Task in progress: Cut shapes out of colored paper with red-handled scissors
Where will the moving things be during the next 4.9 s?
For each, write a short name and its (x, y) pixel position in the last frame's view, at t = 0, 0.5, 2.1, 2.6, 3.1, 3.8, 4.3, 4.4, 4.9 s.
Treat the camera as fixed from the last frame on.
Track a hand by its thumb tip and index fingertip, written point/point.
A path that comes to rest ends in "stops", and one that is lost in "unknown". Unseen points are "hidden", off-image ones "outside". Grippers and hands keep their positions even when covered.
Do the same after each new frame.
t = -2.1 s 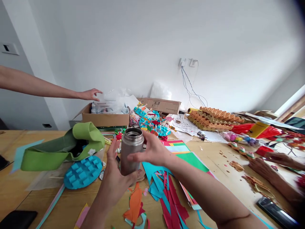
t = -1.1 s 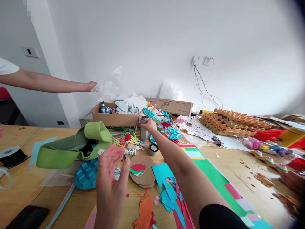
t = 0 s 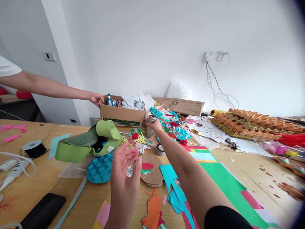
left hand: (140, 156)/(129, 144) (141, 156)/(128, 144) (181, 222)/(176, 200) unknown

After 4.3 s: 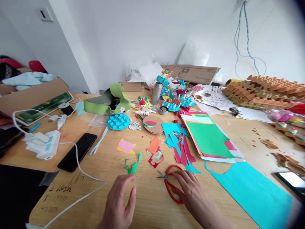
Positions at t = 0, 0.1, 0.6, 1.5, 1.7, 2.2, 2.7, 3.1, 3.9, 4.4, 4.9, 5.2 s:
red-handled scissors: (171, 180) (171, 181) (181, 193) (201, 185) (199, 176) (191, 162) (189, 159) (186, 156) (169, 120) (170, 110) (160, 116) (166, 112)
orange paper piece: (154, 145) (154, 145) (154, 145) (154, 145) (154, 145) (154, 145) (155, 142) (156, 140) (154, 134) (150, 126) (147, 121) (150, 120)
left hand: (131, 187)/(135, 177) (132, 188)/(137, 177) (132, 185)/(135, 176) (134, 181)/(132, 168) (148, 163)/(148, 153) (150, 154)/(155, 148) (151, 149)/(154, 151) (149, 144)/(154, 143) (143, 139)/(141, 127) (154, 121)/(151, 120) (149, 116)/(145, 115) (152, 119)/(148, 114)
right hand: (173, 186)/(169, 176) (174, 185)/(169, 179) (181, 191)/(178, 194) (203, 184)/(191, 184) (199, 177)/(187, 173) (187, 162)/(181, 161) (185, 159)/(180, 160) (181, 157)/(178, 158) (159, 123)/(166, 120) (159, 111)/(164, 111) (150, 122)/(156, 116) (155, 117)/(161, 112)

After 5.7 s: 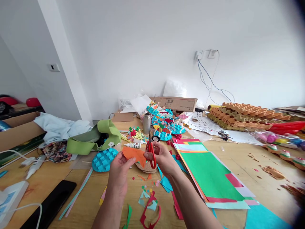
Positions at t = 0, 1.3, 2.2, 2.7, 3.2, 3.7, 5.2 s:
red-handled scissors: (152, 153) (148, 158) (144, 170) (147, 163) (151, 164) (148, 165) (145, 167)
orange paper piece: (134, 155) (120, 153) (119, 152) (125, 151) (128, 160) (130, 166) (131, 168)
left hand: (137, 156)/(132, 150) (131, 154)/(126, 151) (126, 152)/(124, 153) (127, 154)/(125, 153) (131, 155)/(128, 153) (134, 155)/(134, 154) (134, 155)/(132, 159)
right hand: (143, 157)/(149, 149) (137, 158)/(142, 158) (132, 168)/(140, 177) (138, 161)/(140, 173) (143, 159)/(144, 173) (140, 162)/(142, 174) (137, 169)/(141, 176)

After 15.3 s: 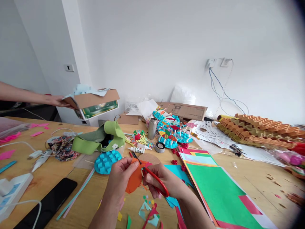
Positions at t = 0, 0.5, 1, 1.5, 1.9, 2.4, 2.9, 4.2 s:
left hand: (141, 161)/(139, 166) (143, 163)/(140, 167) (143, 163)/(140, 167) (142, 164)/(139, 168) (142, 165)/(140, 170) (144, 166)/(140, 170) stops
right hand: (144, 176)/(144, 186) (146, 178)/(145, 186) (146, 179)/(147, 187) (146, 180)/(148, 188) (147, 181)/(150, 189) stops

